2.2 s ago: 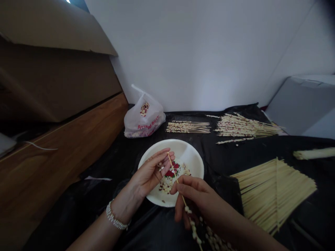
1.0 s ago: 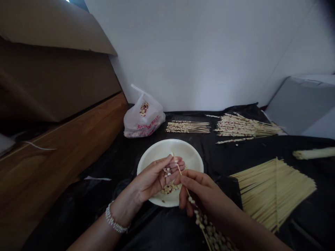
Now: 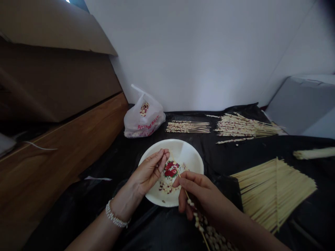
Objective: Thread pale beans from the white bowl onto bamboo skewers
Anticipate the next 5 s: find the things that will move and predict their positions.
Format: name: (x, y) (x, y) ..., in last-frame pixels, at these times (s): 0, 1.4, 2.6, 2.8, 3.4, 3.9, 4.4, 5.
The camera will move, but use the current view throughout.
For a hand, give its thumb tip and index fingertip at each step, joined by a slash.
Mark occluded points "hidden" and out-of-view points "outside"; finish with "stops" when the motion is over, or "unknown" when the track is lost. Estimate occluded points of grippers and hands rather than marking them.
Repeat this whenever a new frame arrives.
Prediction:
handful of pale beans: (158, 166) (158, 167) (160, 166) (161, 167) (165, 171) (159, 165) (160, 162) (157, 160)
left hand: (163, 154)/(165, 150) (165, 154)/(166, 148) (165, 153)/(168, 150) (166, 153)/(169, 152) (173, 160)/(175, 158) (165, 162)/(168, 150) (164, 156)/(169, 149) (167, 157)/(168, 149)

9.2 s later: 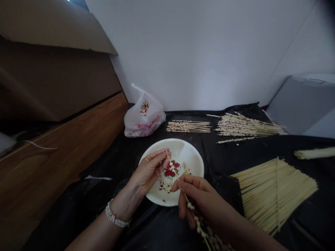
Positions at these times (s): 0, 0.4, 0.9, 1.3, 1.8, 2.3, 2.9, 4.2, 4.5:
handful of pale beans: hidden hidden hidden hidden (159, 163) (160, 165) (163, 168) (158, 166) (158, 166)
left hand: (167, 154)/(168, 150) (166, 155)/(169, 150) (166, 155)/(167, 151) (169, 153)/(166, 152) (164, 151)/(165, 150) (165, 152)/(168, 151) (171, 155)/(176, 157) (166, 154)/(169, 149) (166, 154)/(169, 149)

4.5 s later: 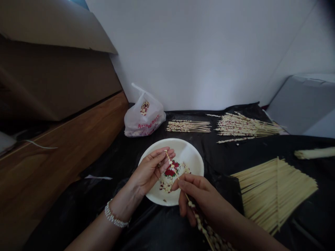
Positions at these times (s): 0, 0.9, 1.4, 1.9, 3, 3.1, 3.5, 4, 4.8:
bamboo skewer threaded with beans: (189, 202) (189, 202) (189, 202) (188, 201) (175, 184) (175, 184) (178, 180) (182, 180) (187, 208)
handful of pale beans: (159, 165) (159, 165) (159, 165) (162, 169) (148, 157) (149, 157) (158, 164) (164, 171) (159, 165)
left hand: (166, 154)/(169, 149) (162, 148)/(169, 149) (166, 153)/(166, 151) (171, 157)/(171, 156) (152, 144)/(153, 142) (152, 145)/(154, 142) (163, 151)/(164, 149) (170, 155)/(173, 155) (163, 166)/(167, 150)
right hand: (175, 180)/(172, 191) (175, 180)/(172, 189) (174, 181)/(172, 191) (175, 181)/(174, 190) (172, 184)/(168, 200) (173, 184)/(168, 201) (176, 178)/(171, 193) (177, 176)/(172, 190) (175, 180)/(171, 190)

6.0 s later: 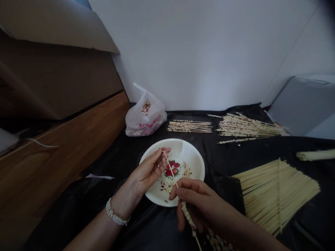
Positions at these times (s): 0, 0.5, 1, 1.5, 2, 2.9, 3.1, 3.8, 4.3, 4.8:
bamboo skewer threaded with beans: (183, 203) (182, 203) (182, 203) (183, 203) (183, 203) (183, 203) (183, 203) (182, 203) (191, 205) (190, 202)
handful of pale beans: (158, 166) (159, 167) (159, 167) (158, 167) (159, 167) (161, 169) (160, 169) (160, 170) (165, 172) (163, 161)
left hand: (163, 152)/(166, 148) (162, 152)/(166, 149) (162, 151)/(165, 149) (162, 150)/(165, 149) (161, 151)/(165, 149) (164, 152)/(169, 151) (164, 151)/(169, 151) (165, 153)/(169, 151) (168, 156)/(174, 155) (167, 161)/(169, 149)
right hand: (172, 188)/(170, 198) (172, 188)/(169, 199) (172, 190)/(169, 200) (173, 188)/(169, 200) (172, 186)/(170, 197) (172, 189)/(169, 198) (173, 188)/(169, 197) (171, 189)/(169, 199) (176, 180)/(176, 192) (175, 181)/(173, 191)

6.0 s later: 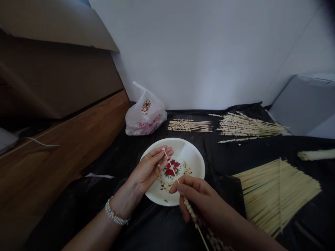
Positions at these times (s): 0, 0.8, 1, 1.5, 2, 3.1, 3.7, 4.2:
bamboo skewer threaded with beans: (186, 201) (187, 200) (187, 200) (186, 201) (190, 204) (200, 209) (203, 206) (198, 196)
left hand: (165, 153)/(167, 147) (163, 150)/(166, 145) (161, 149)/(165, 146) (164, 150)/(165, 149) (170, 154)/(172, 153) (173, 162)/(177, 154) (178, 173)/(181, 176) (193, 211)/(188, 194)
right hand: (174, 184)/(171, 193) (174, 181)/(171, 190) (175, 182)/(171, 191) (174, 184)/(170, 193) (174, 181)/(171, 191) (180, 174)/(175, 183) (183, 169)/(180, 179) (180, 167)/(178, 177)

